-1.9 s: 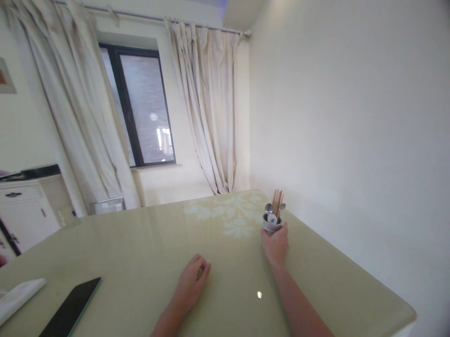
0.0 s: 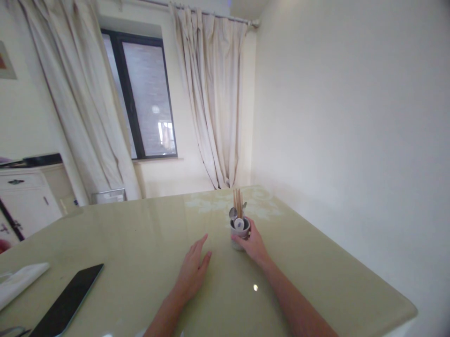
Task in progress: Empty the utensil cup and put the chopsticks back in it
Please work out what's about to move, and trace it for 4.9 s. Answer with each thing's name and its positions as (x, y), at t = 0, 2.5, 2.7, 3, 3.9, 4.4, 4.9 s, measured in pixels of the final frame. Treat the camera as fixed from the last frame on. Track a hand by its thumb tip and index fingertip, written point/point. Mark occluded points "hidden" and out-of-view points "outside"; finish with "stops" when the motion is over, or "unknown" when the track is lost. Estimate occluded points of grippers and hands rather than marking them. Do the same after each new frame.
grey utensil cup: (240, 235) (217, 246) (215, 251) stops
bunch of wooden chopsticks: (238, 206) (184, 266) (184, 258) stops
metal spoon: (233, 215) (211, 225) (216, 226) (214, 227) (181, 238) (187, 245) (187, 245)
metal spoon: (244, 207) (214, 218) (220, 221) (224, 224) (225, 194) (207, 212) (186, 233)
white ceramic soup spoon: (239, 225) (211, 237) (214, 235) (214, 235) (214, 235) (214, 235) (217, 241)
left hand: (208, 252)/(208, 236) (199, 255)/(199, 241) (205, 246)/(207, 241) (214, 220)/(218, 221) (189, 227)/(189, 230) (201, 212)/(207, 212) (190, 230)/(188, 236)
right hand: (233, 235)/(242, 218) (209, 261)/(221, 228) (222, 238)/(226, 222) (218, 210)/(217, 213) (233, 187)/(233, 190) (210, 208)/(208, 212) (220, 238)/(220, 228)

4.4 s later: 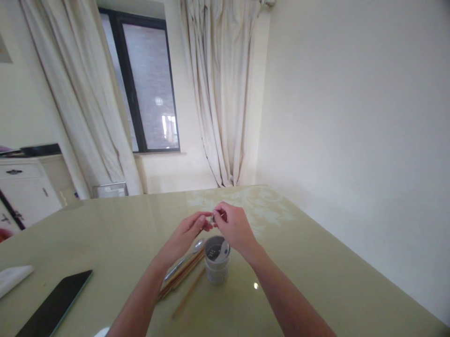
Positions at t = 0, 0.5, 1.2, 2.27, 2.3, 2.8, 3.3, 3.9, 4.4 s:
grey utensil cup: (217, 263) (217, 263) (217, 263) (217, 263) (217, 263) (222, 263) (221, 272) stops
metal spoon: (211, 219) (186, 239) hidden (172, 295) stops
white ceramic soup spoon: (223, 252) (223, 254) (217, 218) (175, 240) (174, 240) (171, 244) stops
wooden chopstick: (189, 293) (189, 293) (189, 293) (189, 293) (189, 293) (210, 278) (231, 262) (236, 237) (221, 234)
left hand: (204, 217)/(210, 216) (191, 234)/(188, 240) (214, 217)/(217, 223) (172, 240)/(171, 243) (172, 240)/(171, 241) (202, 265)/(205, 265) (213, 270)/(220, 263) (192, 259)/(195, 261) (194, 263)/(193, 268)
right hand: (215, 212)/(212, 217) (225, 247)/(225, 235) (223, 213)/(220, 214) (226, 250)/(227, 234) (226, 258)/(227, 233) (213, 279)/(221, 244) (223, 266)/(214, 257) (234, 234)/(231, 226) (233, 235)/(227, 232)

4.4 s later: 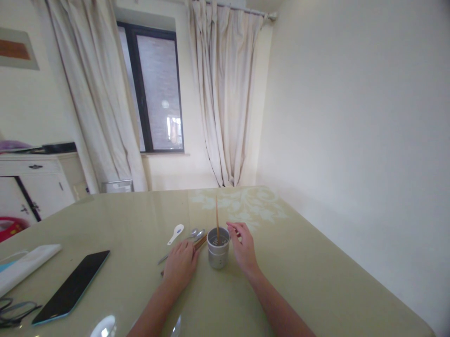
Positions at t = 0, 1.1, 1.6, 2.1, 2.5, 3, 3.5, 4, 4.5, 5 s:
wooden chopstick: hidden (235, 219) (216, 218) stops
dark wooden chopstick: hidden hidden hidden (224, 236) (238, 228) (234, 222) (229, 221) (222, 214) stops
wooden chopstick: hidden hidden hidden hidden hidden hidden hidden (192, 229) (232, 229) (246, 220)
left hand: (195, 250)/(195, 255) (192, 245)/(194, 245) (193, 250)/(193, 255) (205, 248)/(210, 245) (199, 245)/(204, 238) (192, 248)/(192, 253) (194, 249)/(194, 254) (189, 237)/(190, 235) (207, 255)/(215, 244) (189, 248)/(189, 251)
right hand: (230, 226)/(226, 223) (232, 227)/(230, 220) (230, 229)/(226, 221) (221, 245)/(215, 236) (243, 230)/(238, 231) (234, 230)/(232, 225) (226, 227)/(227, 222) (229, 228)/(225, 221) (228, 237)/(221, 239) (244, 223)/(241, 226)

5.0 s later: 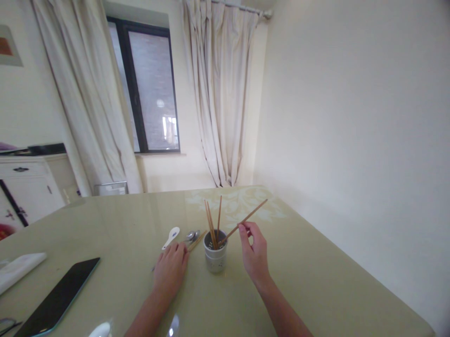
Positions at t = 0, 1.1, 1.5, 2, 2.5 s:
wooden chopstick: (243, 222) (221, 218) stops
wooden chopstick: hidden (221, 240) (229, 227) (228, 222) (228, 222)
wooden chopstick: hidden hidden (204, 236) (222, 242) (246, 224)
left hand: (185, 252)/(186, 255) (205, 257)/(210, 249) (198, 251)/(200, 245) (206, 260)/(211, 253) (181, 250)/(182, 249)
right hand: (242, 225)/(239, 228) (219, 247)/(214, 247) (230, 225)/(226, 227) (220, 245)/(214, 244) (250, 221)/(244, 215)

